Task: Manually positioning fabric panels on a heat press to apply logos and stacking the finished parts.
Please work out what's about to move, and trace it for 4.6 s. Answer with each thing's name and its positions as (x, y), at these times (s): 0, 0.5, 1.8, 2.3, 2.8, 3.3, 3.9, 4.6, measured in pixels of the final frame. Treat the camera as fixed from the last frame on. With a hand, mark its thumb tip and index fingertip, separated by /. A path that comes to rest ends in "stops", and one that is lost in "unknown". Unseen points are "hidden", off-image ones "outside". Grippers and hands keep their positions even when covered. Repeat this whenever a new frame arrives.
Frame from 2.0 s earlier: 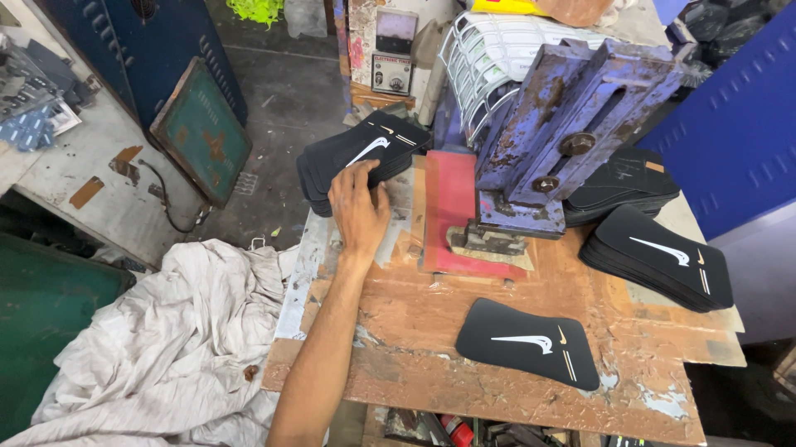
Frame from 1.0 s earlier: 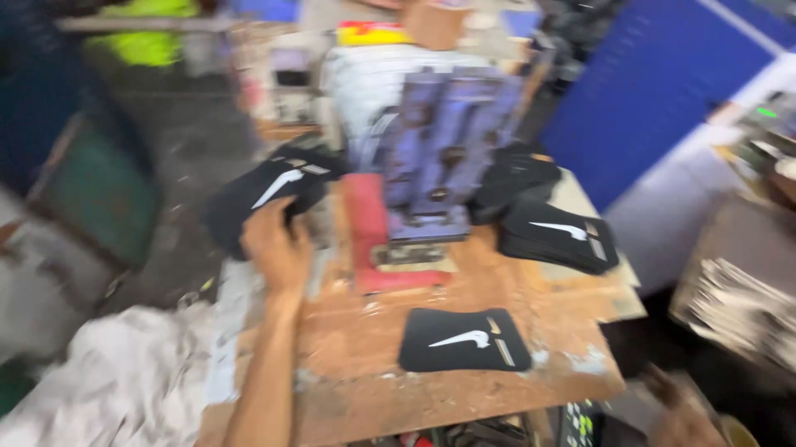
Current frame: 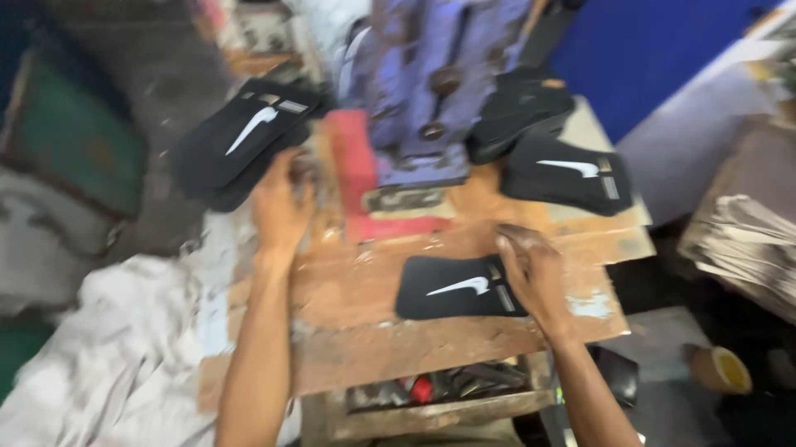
black fabric panel with white logo: (460, 287) (414, 213) (399, 213) (399, 213) (399, 213) (399, 213) (404, 219) (259, 135)
black fabric panel with white logo: (570, 170) (570, 170) (570, 170) (563, 172) (428, 278) (430, 278) (429, 287) (402, 210)
left hand: (304, 176)/(300, 153) (330, 210)/(346, 194) (292, 158)/(289, 158) (292, 157)/(285, 159) (291, 156)/(285, 158) (306, 157)/(303, 159) (354, 209)/(350, 190) (209, 148)/(206, 137)
right hand: (501, 246)/(506, 251) (369, 285)/(373, 234) (409, 334)/(410, 298) (548, 202)/(572, 169) (421, 314)/(427, 282) (456, 305)/(457, 292) (398, 355)/(399, 306) (353, 283)/(360, 230)

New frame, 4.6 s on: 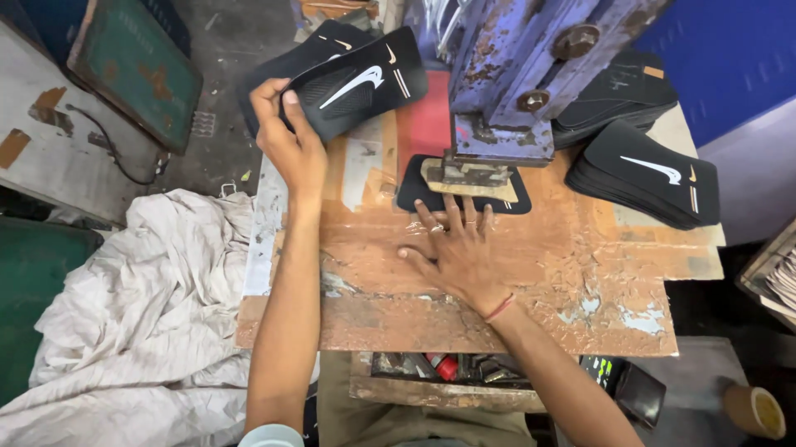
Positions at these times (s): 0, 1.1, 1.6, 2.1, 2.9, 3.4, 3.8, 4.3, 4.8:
black fabric panel with white logo: (354, 84) (317, 62) (290, 89) (302, 78) (302, 78) (302, 78) (302, 78) (302, 78) hidden
black fabric panel with white logo: (463, 187) (461, 189) (461, 189) (461, 189) (471, 190) (368, 108) (349, 85) (344, 78) (335, 80)
black fabric panel with white logo: (653, 170) (653, 170) (521, 260) (477, 265) (484, 269) (463, 195) stops
black fabric panel with white logo: hidden hidden (655, 175) (655, 175) (655, 175) (655, 175) (655, 175) (655, 175) (671, 179)
left hand: (288, 94)/(287, 82) (258, 94)/(244, 72) (281, 99)/(246, 63) (320, 111)/(307, 97) (419, 177)/(415, 156) (323, 113)/(324, 102) (282, 93)/(278, 81) (276, 99)/(270, 84) (272, 104)/(239, 67)
right hand: (402, 253)/(417, 202) (486, 285)/(497, 245) (528, 289)/(536, 266) (462, 296)/(475, 263) (436, 324)/(452, 277) (410, 258)/(422, 207) (421, 278)/(429, 230) (438, 317)/(444, 277) (620, 206)/(669, 167)

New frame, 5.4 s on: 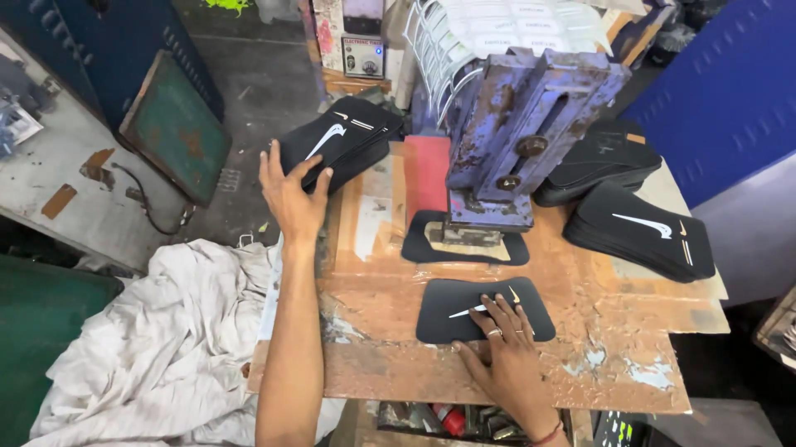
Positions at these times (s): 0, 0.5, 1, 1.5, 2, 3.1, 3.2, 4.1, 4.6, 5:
black fabric panel with white logo: (465, 241) (469, 239) (471, 239) (355, 147) (349, 143) (324, 149) stops
black fabric panel with white logo: (484, 310) (492, 307) (480, 319) (465, 238) (463, 240) (463, 240) (463, 240) (467, 241) (418, 187) (363, 147)
black fabric panel with white logo: (645, 227) (645, 227) (645, 227) (645, 227) (645, 227) (562, 302) (506, 324) (488, 313) (470, 270) (465, 240)
left hand: (329, 173)/(316, 156) (416, 224)/(415, 207) (420, 222)/(419, 208) (304, 155)/(303, 146) (295, 154)/(291, 144) (291, 160)/(265, 135) (298, 155)/(278, 137) (419, 231)/(414, 215) (392, 185)/(393, 177) (310, 159)/(307, 150)
right hand: (461, 346)/(475, 311) (464, 341)/(481, 309) (430, 392)/(443, 334) (412, 298)/(424, 249) (437, 363)/(444, 316) (567, 316)/(565, 300) (485, 357)/(494, 325) (457, 354)/(469, 318) (417, 339)/(427, 285) (409, 300)/(422, 258)

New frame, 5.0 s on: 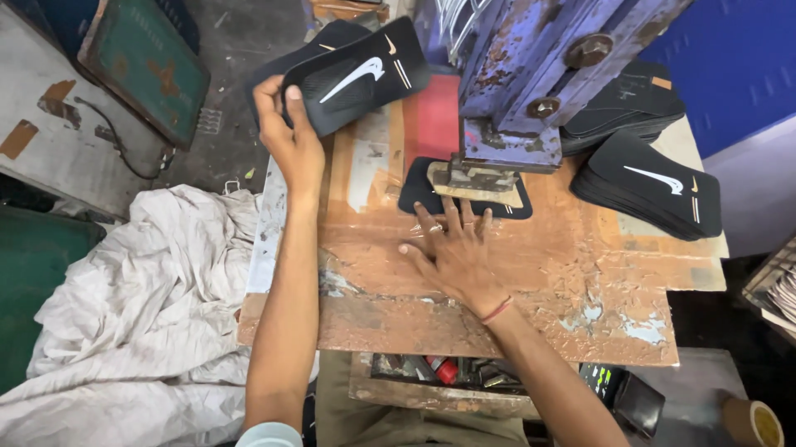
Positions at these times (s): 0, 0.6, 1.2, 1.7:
black fabric panel with white logo: (354, 79) (345, 72) (314, 51) (317, 74)
black fabric panel with white logo: (655, 180) (655, 180) (644, 179) (473, 266)
left hand: (293, 92)/(288, 81) (273, 88)/(271, 76) (246, 74)/(231, 51) (351, 111)/(348, 105)
right hand: (404, 252)/(418, 208) (432, 317)/(440, 276) (609, 208)/(659, 168) (456, 301)/(468, 273)

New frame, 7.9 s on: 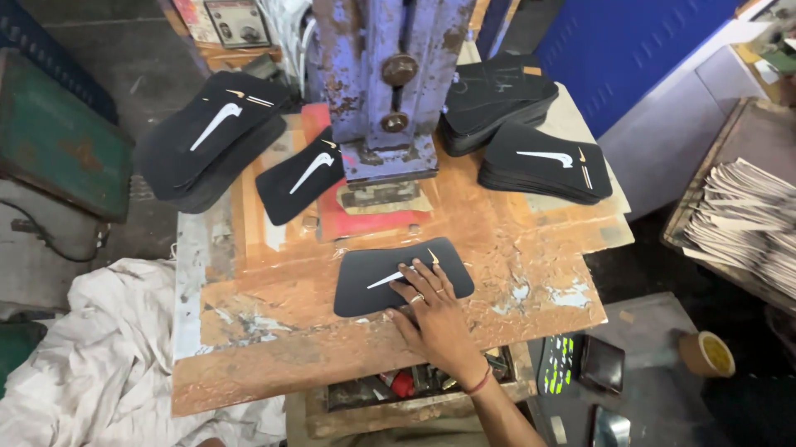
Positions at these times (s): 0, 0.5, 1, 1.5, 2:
black fabric panel with white logo: (302, 178) (302, 178) (302, 178) (313, 171) (192, 107)
black fabric panel with white logo: (403, 277) (399, 274) (396, 280) (396, 276) (379, 208)
right hand: (391, 313)/(396, 285) (387, 314)/(391, 285) (386, 317)/(390, 290) (361, 351)/(367, 296) (338, 281)/(340, 231)

